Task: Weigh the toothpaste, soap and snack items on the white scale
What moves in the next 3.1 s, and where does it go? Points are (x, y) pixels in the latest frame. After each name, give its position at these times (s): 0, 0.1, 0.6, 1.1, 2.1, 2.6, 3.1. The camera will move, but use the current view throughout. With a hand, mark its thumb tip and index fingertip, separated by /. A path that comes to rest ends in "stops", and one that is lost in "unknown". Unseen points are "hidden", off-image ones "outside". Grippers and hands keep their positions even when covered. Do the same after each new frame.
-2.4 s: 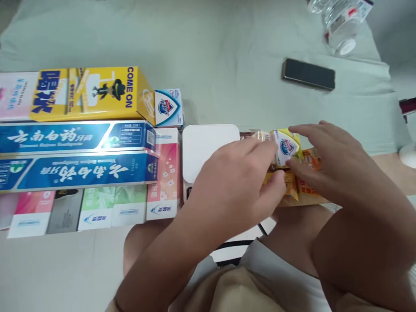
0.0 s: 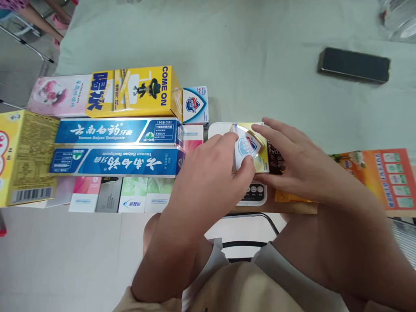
yellow and white soap box: (250, 148) (254, 147) (256, 135) (197, 98) (196, 92) stops
orange box: (377, 179) (377, 179) (377, 179) (377, 179) (379, 172) outside (271, 141)
left hand: (243, 155)/(238, 154) (249, 157)/(244, 153) (216, 140)/(217, 129) (183, 136)/(172, 154) outside/(354, 172) outside (299, 208)/(288, 217)
right hand: (250, 175)/(249, 129) (253, 172)/(250, 128) (252, 160)/(255, 118) (198, 124)/(193, 86) (405, 159)/(395, 146) outside (270, 156)/(275, 117)

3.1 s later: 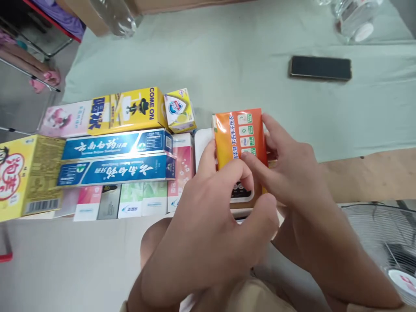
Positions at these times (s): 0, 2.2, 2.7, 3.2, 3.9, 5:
orange box: (239, 141) (223, 84) (241, 73) (235, 100) (209, 104) (209, 104)
left hand: (256, 193)/(249, 201) (223, 107)/(216, 98) (247, 34)/(247, 94) (223, 56)/(229, 100) (191, 111)/(194, 94) (239, 79)/(240, 84)
right hand: (242, 154)/(244, 120) (235, 116)/(229, 80) (247, 108)/(236, 83) (240, 123)/(237, 111) (227, 136)/(224, 103) (266, 114)/(261, 78)

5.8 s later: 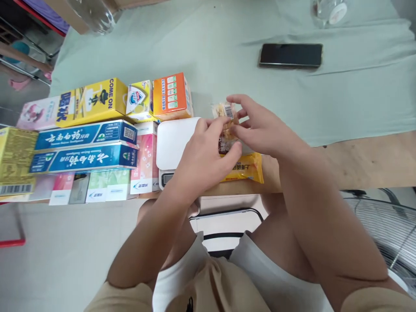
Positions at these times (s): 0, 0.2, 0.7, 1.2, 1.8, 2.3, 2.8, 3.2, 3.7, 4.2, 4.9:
small clear-wrapped pastry: (224, 116) (196, 121) (175, 136) (180, 125) (198, 102) stops
brown cocoa snack packet: (226, 141) (226, 141) (226, 141) (226, 141) (226, 141) (221, 140) (199, 126) (181, 145) (189, 148) (222, 100) (220, 96)
left hand: (232, 144)/(231, 121) (197, 144)/(196, 125) (166, 141)/(164, 127) (166, 146)/(164, 124) (169, 140)/(170, 127) (185, 143)/(189, 134) (170, 138)/(168, 130) (166, 147)/(167, 137) (170, 149)/(174, 144) (167, 148)/(170, 142) (174, 146)/(178, 142)
right hand: (234, 129)/(223, 101) (203, 133)/(188, 100) (182, 128)/(184, 115) (173, 136)/(180, 114) (207, 103)/(209, 104) (218, 146)/(219, 130) (195, 129)/(190, 104) (182, 142)/(173, 124) (190, 166)/(174, 139) (212, 124)/(212, 90) (222, 121)/(227, 107)

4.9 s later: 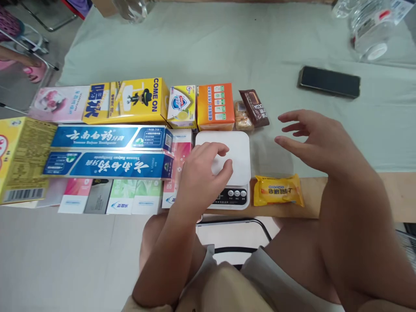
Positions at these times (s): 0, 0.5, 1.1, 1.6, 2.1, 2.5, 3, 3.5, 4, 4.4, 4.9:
orange box: (215, 106) (215, 106) (215, 106) (215, 106) (215, 106) (215, 106) (215, 106) (215, 106) (215, 106) (217, 105) (223, 94)
yellow soap packet: (278, 191) (277, 191) (241, 156) (225, 159) (309, 106) (296, 112) (283, 111) stops
left hand: (224, 160)/(229, 155) (244, 163)/(248, 160) (216, 148)/(217, 144) (211, 156)/(214, 149) (217, 154)/(221, 148) (220, 151)/(223, 149) (214, 153)/(217, 146) (221, 147)/(206, 124) (229, 138)/(205, 115) (236, 136)/(210, 114) (252, 139)/(223, 103)
right hand: (275, 139)/(275, 123) (273, 197)/(269, 182) (237, 166)/(226, 140) (235, 164)/(233, 146) (285, 136)/(302, 104) (290, 117)/(295, 110) (284, 125)/(283, 113) (233, 137)/(223, 118) (229, 134)/(223, 117) (227, 142)/(222, 111) (231, 134)/(229, 95)

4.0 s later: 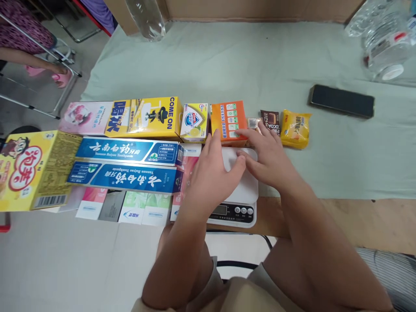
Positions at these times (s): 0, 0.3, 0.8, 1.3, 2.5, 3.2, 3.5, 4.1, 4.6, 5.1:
orange box: (229, 122) (228, 121) (236, 115) (244, 142) (243, 175) (333, 190) outside outside outside outside
left hand: (240, 156)/(216, 131) (246, 155)/(221, 130) (263, 161)/(235, 123) (264, 193)/(242, 154) (223, 161)/(222, 166) unknown
right hand: (239, 150)/(234, 133) (236, 157)/(233, 126) (242, 152)/(242, 115) (255, 161)/(245, 145) (268, 190)/(258, 166) (312, 217)/(329, 194) outside outside outside outside

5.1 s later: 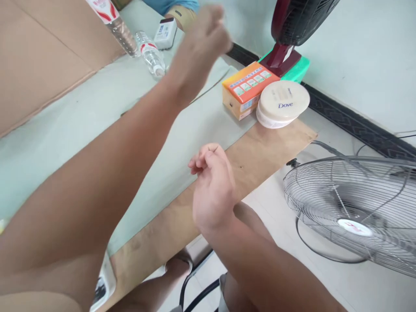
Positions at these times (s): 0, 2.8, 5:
right hand: (205, 151)/(203, 169) (75, 272)/(81, 242) (231, 240)/(226, 212)

